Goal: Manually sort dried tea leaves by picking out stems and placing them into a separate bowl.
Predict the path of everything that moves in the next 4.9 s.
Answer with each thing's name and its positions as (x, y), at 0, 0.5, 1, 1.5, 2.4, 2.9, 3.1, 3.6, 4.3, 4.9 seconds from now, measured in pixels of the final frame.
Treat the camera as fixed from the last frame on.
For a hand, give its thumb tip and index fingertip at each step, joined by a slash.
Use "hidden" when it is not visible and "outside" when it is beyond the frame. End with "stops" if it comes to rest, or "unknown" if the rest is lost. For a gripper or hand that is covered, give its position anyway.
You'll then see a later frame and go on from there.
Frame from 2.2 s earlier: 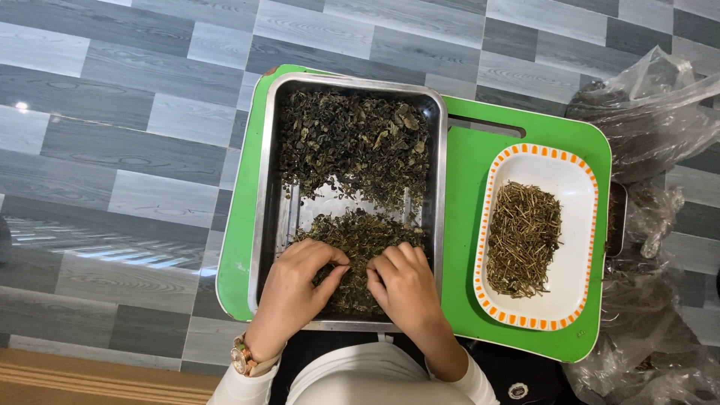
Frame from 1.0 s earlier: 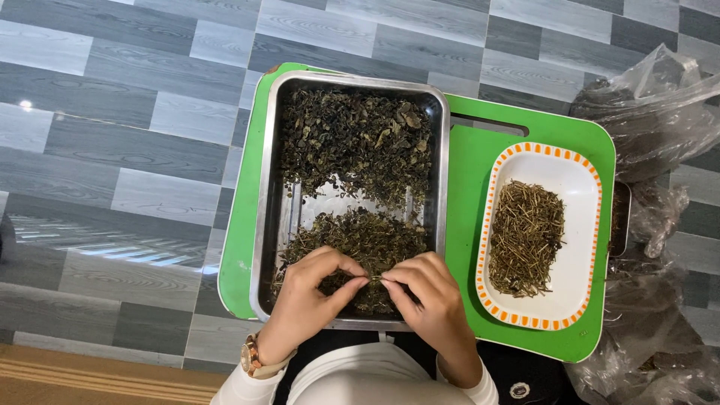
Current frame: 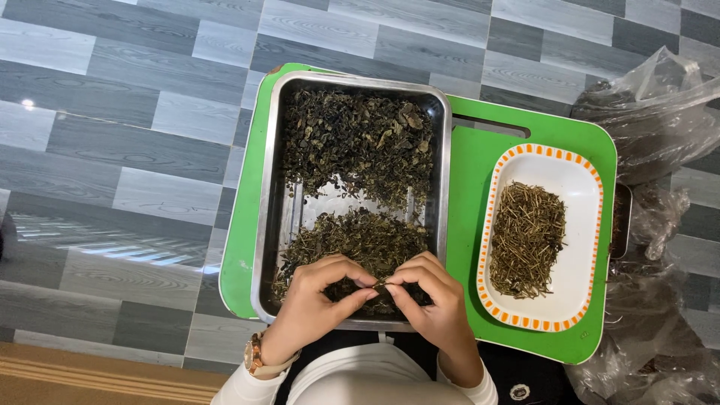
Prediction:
left hand: (377, 294)/(374, 282) (371, 283)/(368, 279) (373, 285)/(376, 283) (372, 288)/(377, 288) (388, 282)/(383, 276) (379, 277)/(377, 271) (376, 281)/(371, 275) (367, 274)/(360, 272) (384, 289)/(383, 286) (384, 287)/(387, 286)
right hand: (388, 282)/(390, 284) (384, 278)/(386, 276) (381, 285)/(383, 284) (381, 285)/(383, 285) (507, 252)/(514, 242) (476, 258)/(479, 249) (453, 265)/(457, 256) (393, 258)/(397, 248) (394, 286)/(395, 278) (402, 279)/(406, 278)

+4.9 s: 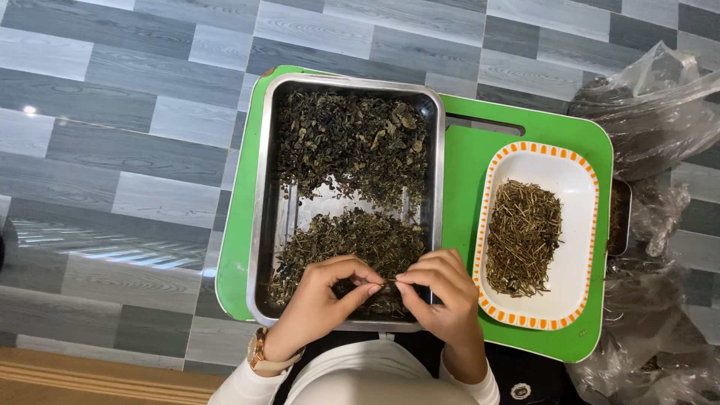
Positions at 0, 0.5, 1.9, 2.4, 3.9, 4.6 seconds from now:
thin dried tea stem: hidden hidden hidden hidden (371, 282) (357, 289)
left hand: (378, 287)/(381, 286) (376, 300)/(379, 287) (263, 249)/(265, 251) (287, 252)/(282, 249) (343, 285)/(335, 287) (351, 290)/(342, 293)
right hand: (396, 279)/(400, 278) (394, 293)/(399, 293) (515, 248)/(516, 246) (509, 250)/(508, 250) (380, 279)/(385, 283) (362, 289)/(368, 288)

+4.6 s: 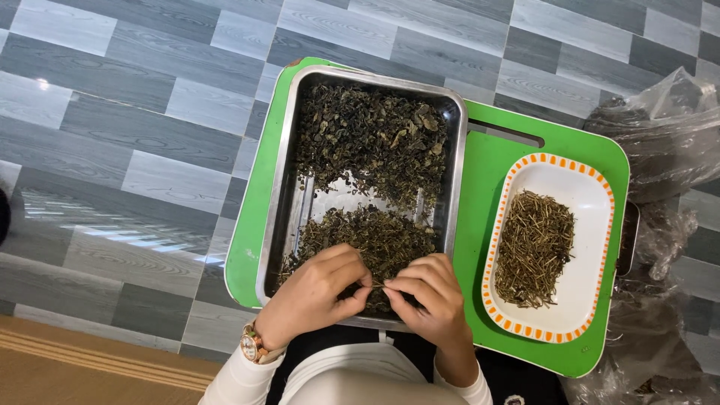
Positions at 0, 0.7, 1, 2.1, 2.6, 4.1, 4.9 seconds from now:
thin dried tea stem: (378, 285) (539, 265) hidden hidden hidden hidden hidden
left hand: (373, 285)/(363, 287) (345, 282)/(332, 275) (331, 262)/(334, 255) (344, 267)/(342, 268) (344, 262)/(339, 264) (371, 279)/(362, 278) (333, 247)/(343, 232)
right hand: (383, 285)/(389, 285) (546, 268)/(549, 272) (523, 263)/(532, 257) (418, 280)/(423, 269) (375, 277)/(376, 273) (385, 283)/(390, 284) (533, 271)/(540, 266)

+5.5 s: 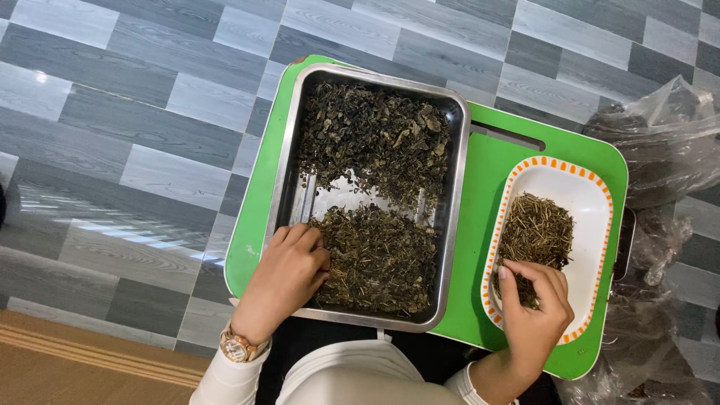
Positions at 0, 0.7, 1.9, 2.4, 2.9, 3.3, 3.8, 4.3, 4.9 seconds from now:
left hand: (327, 274)/(319, 269) (331, 260)/(326, 259) (343, 261)/(333, 263) (345, 262)/(336, 263) (346, 262)/(334, 261) (347, 259)/(338, 258) (367, 271)/(363, 269) (376, 279)/(372, 275) (378, 283)/(375, 281)
right hand: (506, 265)/(507, 265) (377, 281)/(380, 271) (368, 273)/(373, 274) (378, 267)/(380, 265) (357, 274)/(365, 273) (375, 278)/(378, 276) (380, 286)/(387, 269) (386, 276)/(387, 273) (389, 283)/(392, 277)

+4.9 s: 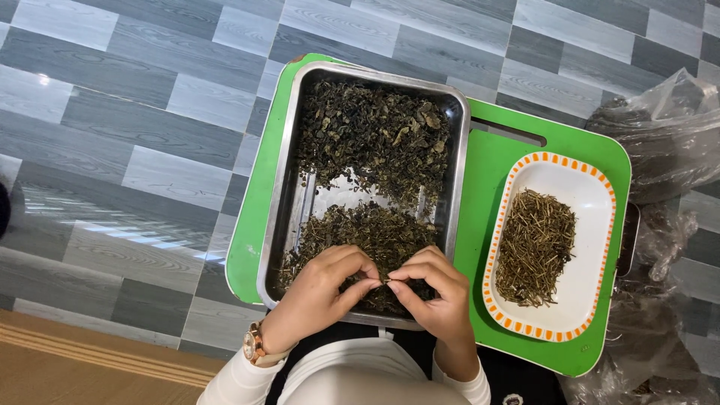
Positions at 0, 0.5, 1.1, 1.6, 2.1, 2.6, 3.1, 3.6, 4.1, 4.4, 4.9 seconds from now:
thin dried tea stem: (385, 280) (394, 267) (383, 262) (386, 261) (386, 261) (384, 261) (385, 263) (381, 275) (382, 279) (384, 280) (378, 282)
left hand: (378, 281)/(374, 279) (330, 263)/(336, 254) (319, 270)/(316, 259) (325, 273)/(324, 267) (324, 277)/(321, 271) (346, 265)/(343, 265) (357, 264)/(354, 261) (377, 271)/(381, 270) (380, 285)/(381, 278) (382, 286)/(385, 284) (376, 287)/(373, 279)
right hand: (388, 281)/(392, 275) (403, 265)/(406, 269) (388, 260)/(393, 266) (391, 262)/(393, 263) (391, 262)/(393, 264) (389, 262)/(391, 264) (389, 262)/(391, 265) (383, 275)/(385, 277) (386, 280)/(390, 277) (385, 279)/(389, 276) (381, 284)/(386, 281)

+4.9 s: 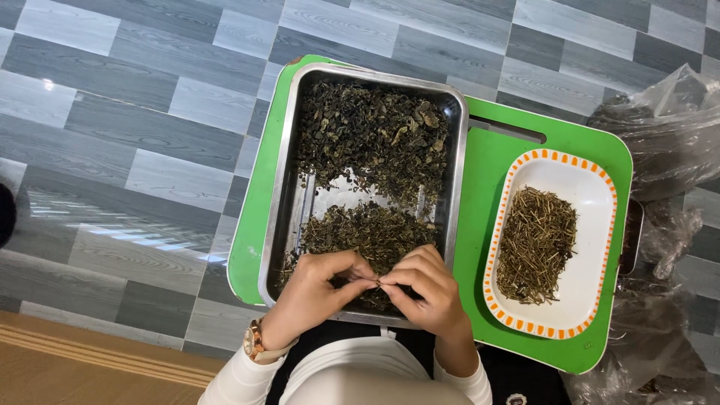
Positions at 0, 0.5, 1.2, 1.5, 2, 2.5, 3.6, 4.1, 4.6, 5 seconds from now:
thin dried tea stem: (377, 281) (406, 282) hidden hidden hidden hidden hidden hidden hidden hidden
left hand: (375, 286)/(372, 279) (352, 282)/(359, 267) (343, 253)/(364, 247) (354, 255)/(355, 256) (357, 251)/(359, 255) (368, 257)/(365, 257) (368, 265)/(371, 259) (379, 279)/(368, 281) (401, 317)/(391, 316) (403, 321)/(391, 320)
right hand: (380, 283)/(384, 280) (419, 285)/(417, 285) (533, 266)/(535, 253) (515, 264)/(517, 252) (473, 268)/(470, 257) (457, 270)/(442, 261) (443, 270)/(434, 264) (430, 277)/(425, 268) (391, 300)/(394, 300) (397, 314)/(397, 309)

